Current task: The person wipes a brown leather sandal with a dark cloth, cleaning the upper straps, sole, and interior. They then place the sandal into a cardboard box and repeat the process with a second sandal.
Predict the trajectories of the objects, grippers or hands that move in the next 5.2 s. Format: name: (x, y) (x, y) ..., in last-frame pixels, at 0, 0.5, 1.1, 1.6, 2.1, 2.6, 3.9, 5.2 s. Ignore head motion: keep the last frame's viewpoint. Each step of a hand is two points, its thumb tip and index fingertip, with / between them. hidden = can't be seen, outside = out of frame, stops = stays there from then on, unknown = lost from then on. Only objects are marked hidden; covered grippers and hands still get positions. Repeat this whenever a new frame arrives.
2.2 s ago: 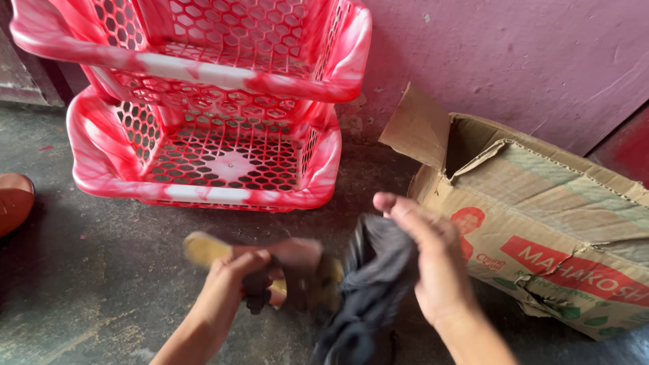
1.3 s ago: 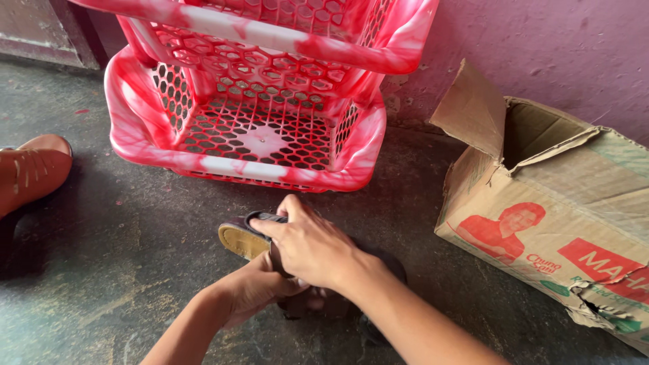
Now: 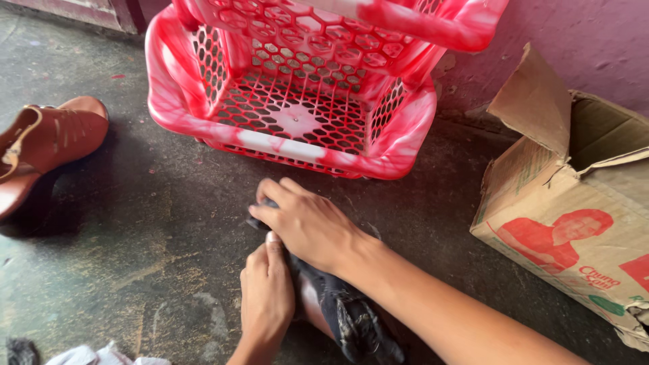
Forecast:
dark brown buckled leather sandal: (309, 289) (309, 273) (309, 271) (311, 281) (306, 257) (298, 256) (291, 261) (296, 265)
dark cloth: (345, 309) (358, 334) (354, 341) (401, 335) (341, 319) (391, 284) (357, 321) (380, 319)
left hand: (269, 235)/(285, 258) (273, 235)/(285, 271) (274, 232)/(287, 257) (281, 218)/(285, 248) (313, 225)/(312, 234) (283, 208)/(316, 221) (292, 229)/(306, 225) (294, 232)/(306, 226)
right hand: (275, 225)/(261, 214) (332, 273)/(316, 263) (357, 310)/(335, 302) (422, 277)/(397, 258) (378, 289)/(365, 246) (415, 234)/(421, 202) (368, 259)/(343, 232) (380, 270)/(353, 264)

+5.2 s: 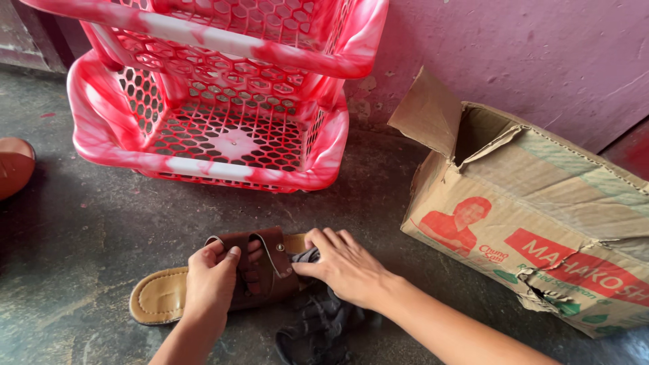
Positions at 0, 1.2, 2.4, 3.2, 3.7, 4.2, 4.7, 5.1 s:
dark brown buckled leather sandal: (241, 277) (235, 275) (235, 289) (220, 271) (220, 275) (225, 264) (239, 275) (228, 259)
dark cloth: (324, 316) (307, 322) (323, 296) (249, 278) (233, 288) (258, 306) (262, 294) (314, 279)
left hand: (236, 245)/(249, 237) (232, 242)/(243, 235) (254, 262)/(240, 250) (212, 235)/(219, 248) (214, 225)/(224, 230) (209, 232)/(221, 235) (205, 247)/(220, 248) (202, 237)/(203, 230)
right hand: (321, 270)/(297, 268) (327, 297)/(311, 282) (344, 282)/(327, 257) (245, 229)/(237, 217) (240, 266)/(235, 247) (250, 344)/(241, 323) (271, 299)/(255, 283) (324, 245)/(317, 249)

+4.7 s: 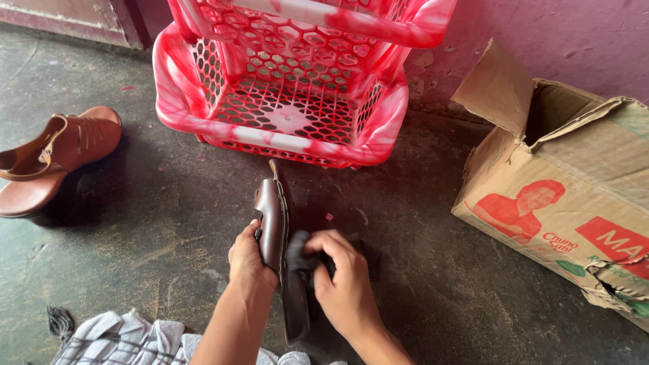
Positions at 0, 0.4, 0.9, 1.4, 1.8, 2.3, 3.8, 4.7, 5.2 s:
dark brown buckled leather sandal: (281, 248) (276, 231) (299, 254) (317, 240) (295, 251) (286, 262) (277, 247) (271, 210) (269, 202)
dark cloth: (309, 264) (358, 255) (337, 260) (351, 260) (343, 270) (306, 267) (282, 243) (307, 221) (299, 267)
left hand: (253, 220)/(265, 222) (254, 208)/(254, 202) (264, 235)/(293, 230) (358, 296)/(303, 234) (284, 281)/(296, 248) (258, 264)/(283, 264) (248, 265)/(269, 266) (251, 228)/(288, 209) (254, 219)/(290, 214)
right hand: (317, 269)/(303, 253) (370, 223)/(362, 227) (318, 259)/(325, 248) (347, 255)/(339, 248) (355, 232)/(344, 219) (302, 253)/(296, 238) (277, 244)/(270, 229) (310, 243)/(289, 212) (297, 291)/(274, 267)

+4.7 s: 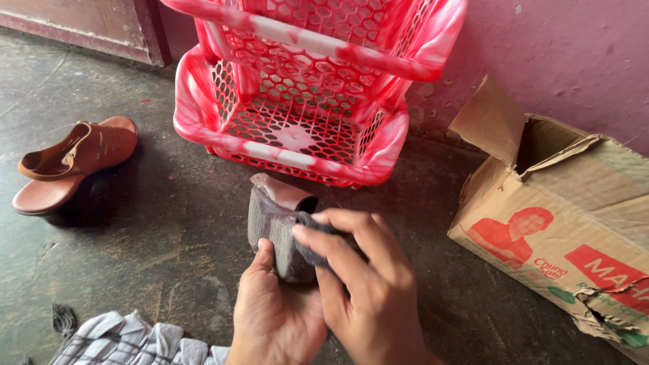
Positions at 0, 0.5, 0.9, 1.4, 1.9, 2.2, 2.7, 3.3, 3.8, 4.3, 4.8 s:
dark brown buckled leather sandal: (282, 225) (281, 218) (269, 215) (265, 226) (288, 243) (286, 255) (284, 255) (286, 258) (286, 252) (286, 256) (287, 259)
dark cloth: (319, 235) (307, 278) (296, 230) (350, 306) (338, 308) (344, 304) (349, 301) (334, 271) (295, 264) (314, 266) (292, 326)
left hand: (263, 242)/(298, 225) (265, 233)/(299, 230) (266, 234)/(301, 229) (285, 247)/(259, 266) (262, 294)/(286, 254) (272, 311)/(277, 258) (317, 253)/(303, 227) (262, 211)/(296, 227) (234, 212)/(294, 227) (232, 216)/(290, 225) (287, 244)/(292, 233)
right hand: (320, 256)/(304, 227) (305, 301)/(286, 277) (310, 267)/(294, 242) (393, 265)/(393, 250) (366, 252)/(364, 238) (370, 250)/(367, 237) (385, 246)/(380, 239) (346, 211)/(343, 201) (296, 295)/(286, 253) (321, 285)/(315, 247) (293, 334)/(282, 320)

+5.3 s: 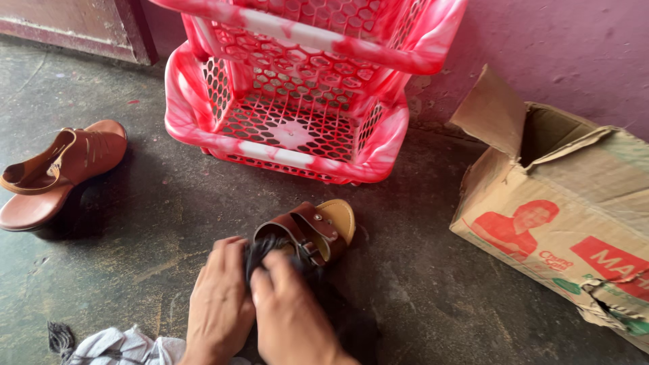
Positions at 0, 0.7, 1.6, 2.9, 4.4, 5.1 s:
dark brown buckled leather sandal: (286, 243) (278, 256) (282, 255) (306, 256) (263, 249) (267, 252)
dark cloth: (304, 284) (277, 273) (301, 293) (354, 298) (394, 268) (365, 274)
left hand: (251, 280)/(247, 247) (202, 254)/(211, 248) (209, 253)/(225, 254) (302, 212)/(304, 204) (253, 279)/(272, 211) (281, 287)/(279, 210)
right hand: (255, 296)/(251, 267) (282, 314)/(271, 290) (259, 317)/(243, 291) (295, 305)/(297, 265) (415, 243)/(398, 214) (321, 281)/(320, 250)

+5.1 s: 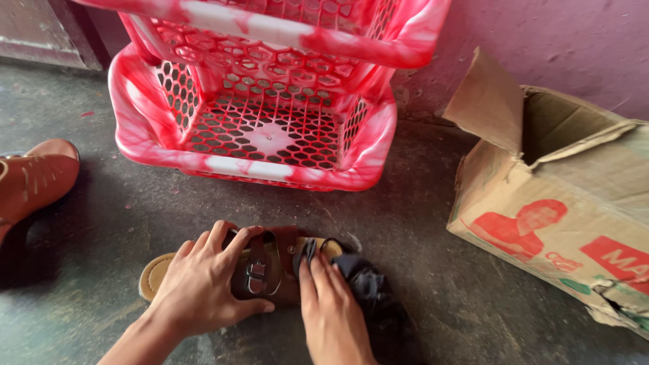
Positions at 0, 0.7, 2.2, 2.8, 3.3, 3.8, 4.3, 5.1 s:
dark brown buckled leather sandal: (248, 272) (287, 307) outside outside outside outside outside hidden
dark cloth: (360, 286) (277, 263) (303, 281) (303, 281) (303, 281) (303, 281) (303, 281) hidden
left hand: (268, 309)/(259, 222) (267, 237)/(295, 243) (100, 213)/(13, 247) (67, 260)/(71, 275) (25, 276)/(56, 270) outside/(28, 305) (189, 245)/(184, 246) (583, 150)/(621, 100)
right hand: (312, 296)/(309, 260) (324, 311)/(289, 274) outside outside outside outside (125, 256)/(83, 237) (536, 120)/(530, 102)

